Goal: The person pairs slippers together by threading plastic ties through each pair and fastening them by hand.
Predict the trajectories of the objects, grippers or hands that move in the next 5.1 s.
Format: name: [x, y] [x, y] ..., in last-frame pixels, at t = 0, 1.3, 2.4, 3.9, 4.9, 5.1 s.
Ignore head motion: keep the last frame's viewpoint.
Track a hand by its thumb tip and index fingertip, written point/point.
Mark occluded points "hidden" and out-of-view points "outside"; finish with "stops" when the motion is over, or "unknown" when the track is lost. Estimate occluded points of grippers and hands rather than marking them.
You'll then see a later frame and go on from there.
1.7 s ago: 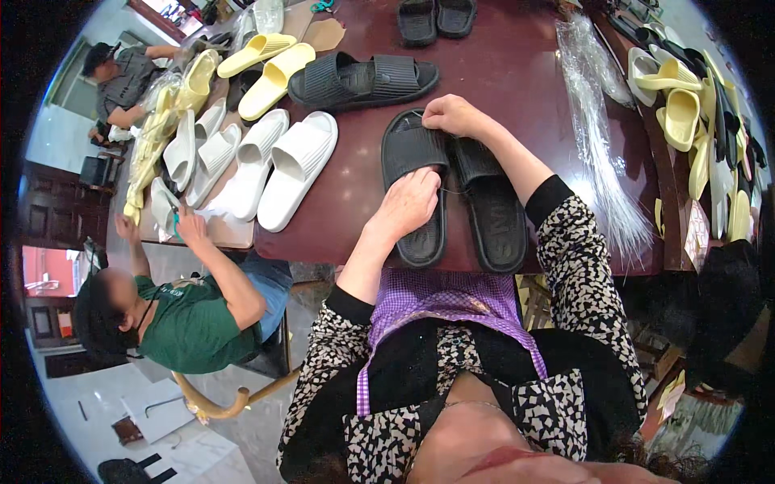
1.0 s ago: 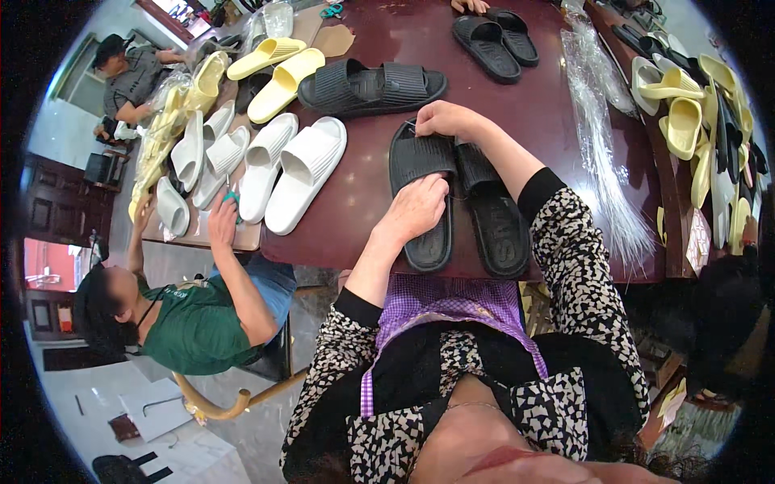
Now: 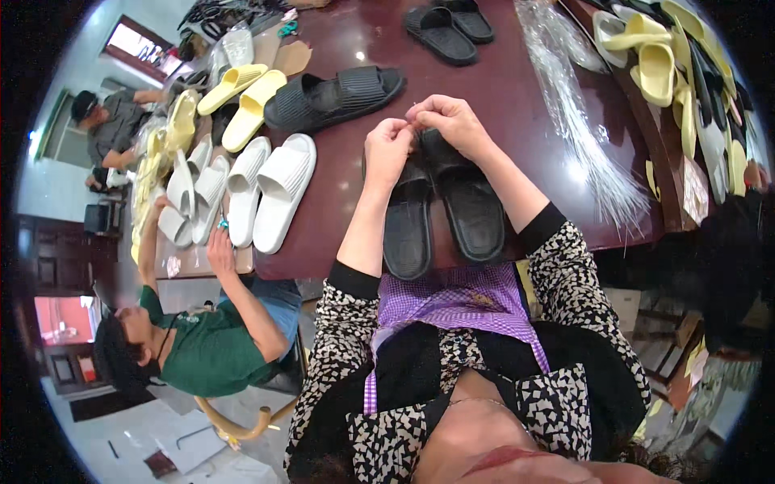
pair of white slippers: [269, 191] [269, 191] [269, 191] [280, 203] [408, 173] [409, 164]
clear plastic tie: [411, 125] [417, 129] [405, 141] hidden hidden hidden
left hand: [411, 125]/[414, 125] [411, 125]/[411, 124] [342, 184]/[339, 175] [260, 211]/[255, 198] [403, 165]/[393, 157] [400, 153]/[392, 151]
right hand: [419, 115]/[415, 115] [423, 131]/[423, 132] [440, 208]/[447, 196] [670, 92]/[672, 74] [588, 182]/[587, 174] [565, 187]/[561, 173]

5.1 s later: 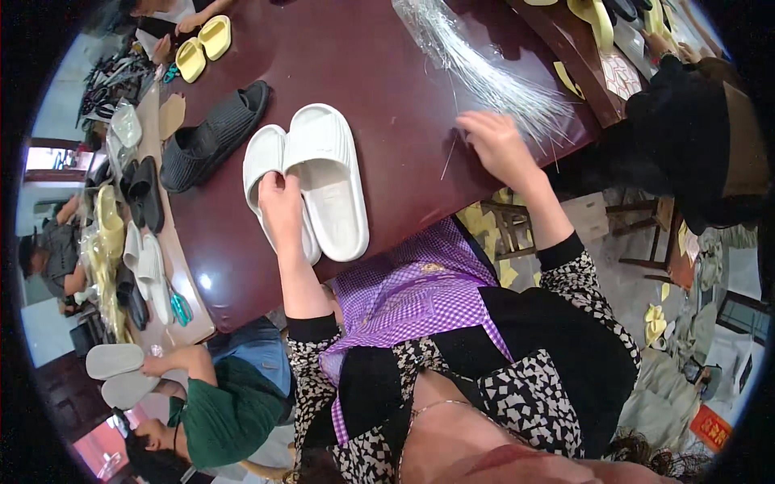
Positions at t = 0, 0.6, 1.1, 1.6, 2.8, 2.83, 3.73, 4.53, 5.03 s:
pair of white slippers: [306, 181] [299, 200] [299, 200] [299, 200] [299, 200] [299, 200] [299, 200] [302, 223] [303, 245]
clear plastic tie: hidden [451, 182] [457, 195] [399, 270] [330, 213] [331, 213] [301, 173] [269, 188] [247, 176]
left hand: [292, 176]/[285, 176] [391, 191]/[389, 173] [423, 214]/[429, 208] [376, 275]/[376, 269] [320, 247]/[320, 250] [318, 243]/[317, 246] [294, 224]/[292, 226] [282, 216]/[281, 209] [242, 218]/[236, 210]
right hand: [479, 134]/[467, 120] [462, 217]/[456, 209] [499, 167]/[495, 160] [450, 158]/[439, 148] [359, 200]/[348, 186] [360, 202]/[349, 187] [316, 116]/[322, 109] [247, 170]/[250, 164] [254, 167]/[253, 166]

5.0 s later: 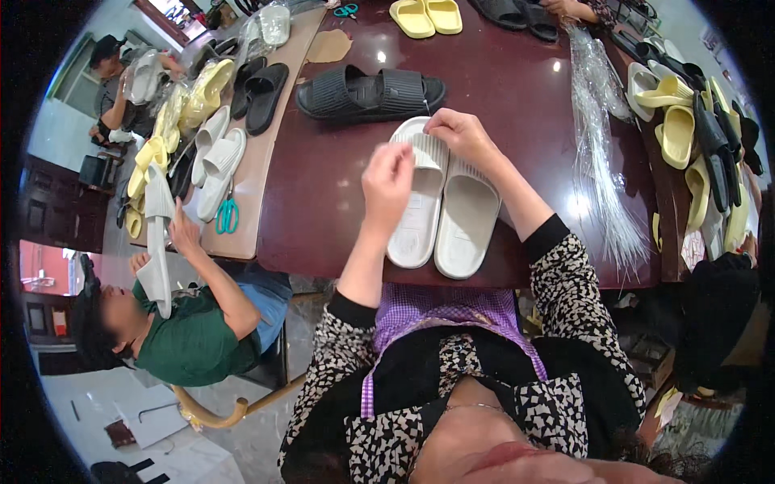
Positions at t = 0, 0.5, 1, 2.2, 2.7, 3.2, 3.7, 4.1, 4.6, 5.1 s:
pair of white slippers: [443, 197] [443, 197] [443, 197] [443, 197] [443, 197] [443, 197] [472, 195] [594, 169] [712, 127] hidden
pair of white slippers: [156, 240] [156, 240] [156, 240] [156, 240] [156, 240] [156, 240] [310, 168] [355, 169] [434, 177] [443, 165]
clear plastic tie: [421, 134] [430, 142] [440, 137] [437, 148] [438, 146] [435, 167] hidden hidden hidden hidden
left hand: [409, 161]/[410, 151] [427, 131]/[429, 130] [428, 135]/[433, 137] [432, 146]/[433, 149] [421, 145]/[422, 141] [359, 222]/[358, 210] [292, 173]/[276, 167] [325, 161]/[316, 169] [396, 170]/[386, 180] [427, 161]/[413, 172]
right hand: [433, 132]/[431, 130] [435, 154]/[433, 151] [446, 141]/[445, 139] [442, 148]/[444, 147] [460, 143]/[460, 140] [453, 237]/[456, 226] [462, 185]/[476, 191] [593, 161]/[595, 159] [718, 119]/[718, 117] [719, 91]/[719, 81]

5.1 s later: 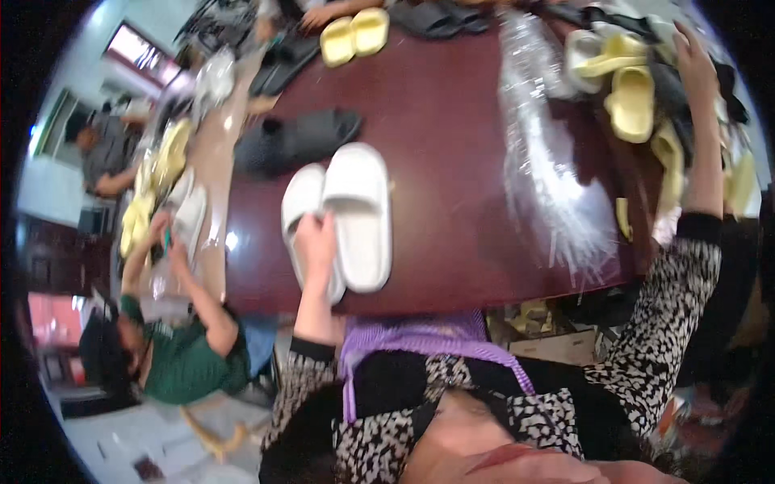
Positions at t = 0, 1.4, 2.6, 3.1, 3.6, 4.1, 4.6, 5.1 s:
pair of white slippers: [339, 221] [360, 216] stops
clear plastic tie: hidden [530, 188] [425, 236] [349, 288] [378, 298] [377, 292] [372, 255] [368, 189]
left hand: [331, 217]/[324, 227] [356, 250]/[354, 238] [410, 245]/[407, 243] [349, 298]/[343, 298] [372, 307]/[367, 306] [365, 296]/[362, 293] [365, 270]/[363, 267] [353, 222]/[352, 221]
right hand: [671, 35]/[669, 22] [533, 198]/[536, 191] [528, 217]/[525, 194] [451, 273]/[443, 259] [391, 301]/[386, 296] [401, 287]/[393, 286] [391, 254]/[388, 252] [383, 173]/[383, 168]

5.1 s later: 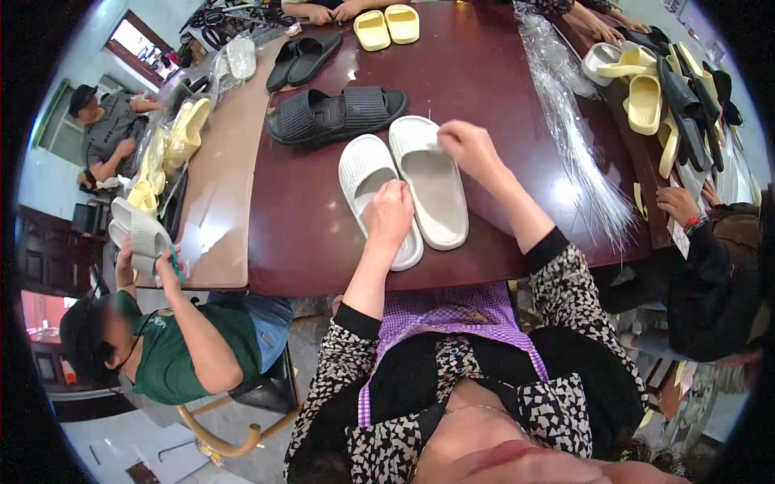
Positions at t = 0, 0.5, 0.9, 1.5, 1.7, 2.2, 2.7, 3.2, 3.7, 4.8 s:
pair of white slippers: [404, 188] [408, 195] [423, 227] [429, 238] [423, 233] [414, 240] stops
clear plastic tie: [424, 155] [419, 158] [413, 185] [406, 196] [408, 187] [399, 156] [405, 142] [397, 149] stops
left hand: [405, 187]/[404, 187] [407, 195]/[406, 193] [422, 237]/[420, 234] [429, 245]/[429, 236] [424, 237]/[425, 225] [390, 185]/[390, 168] [398, 152]/[403, 150] [386, 153]/[389, 149] [382, 166]/[381, 158] [385, 149]/[385, 147]
right hand: [441, 140]/[440, 136] [429, 120]/[431, 118] [394, 153]/[393, 149] [374, 190]/[376, 189] [374, 168]/[376, 168] [407, 149]/[405, 151] [419, 140]/[413, 137] [404, 153]/[400, 149] [407, 166]/[404, 160] [400, 157]/[400, 153]

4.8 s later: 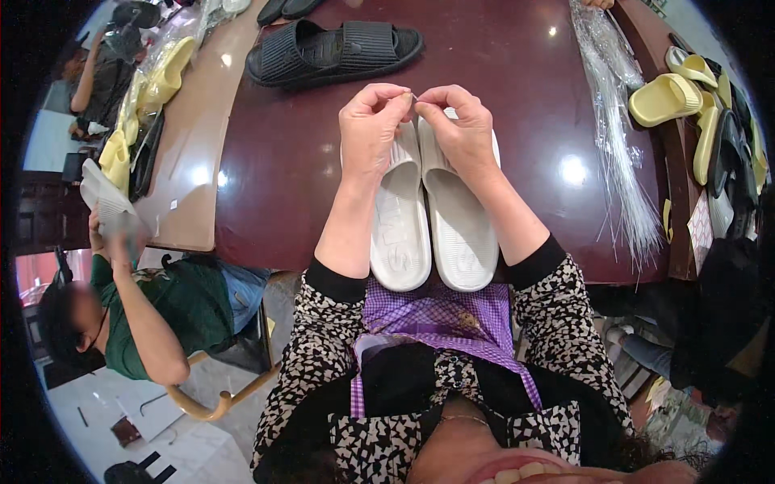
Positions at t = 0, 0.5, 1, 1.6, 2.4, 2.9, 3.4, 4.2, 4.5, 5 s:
pair of white slippers: [424, 200] [424, 200] [424, 200] [424, 200] [423, 193] [536, 150] hidden hidden hidden hidden
nested pair of dark ribbed slippers: [334, 54] [334, 54] [334, 54] [334, 54] [334, 54] [334, 54] [334, 54] [366, 65] [409, 93] [429, 124]
left hand: [406, 93]/[407, 91] [409, 95]/[411, 92] [407, 97]/[410, 94] [415, 106]/[416, 103] [340, 105]/[338, 97] [342, 96]/[338, 88] [350, 95]/[341, 87] [315, 85]/[272, 81] [351, 116]/[298, 104] [381, 145]/[322, 115]
right hand: [423, 106]/[424, 101] [425, 105]/[425, 100] [426, 105]/[424, 101] [432, 108]/[430, 105] [422, 185]/[446, 182] [543, 139]/[547, 135] unknown

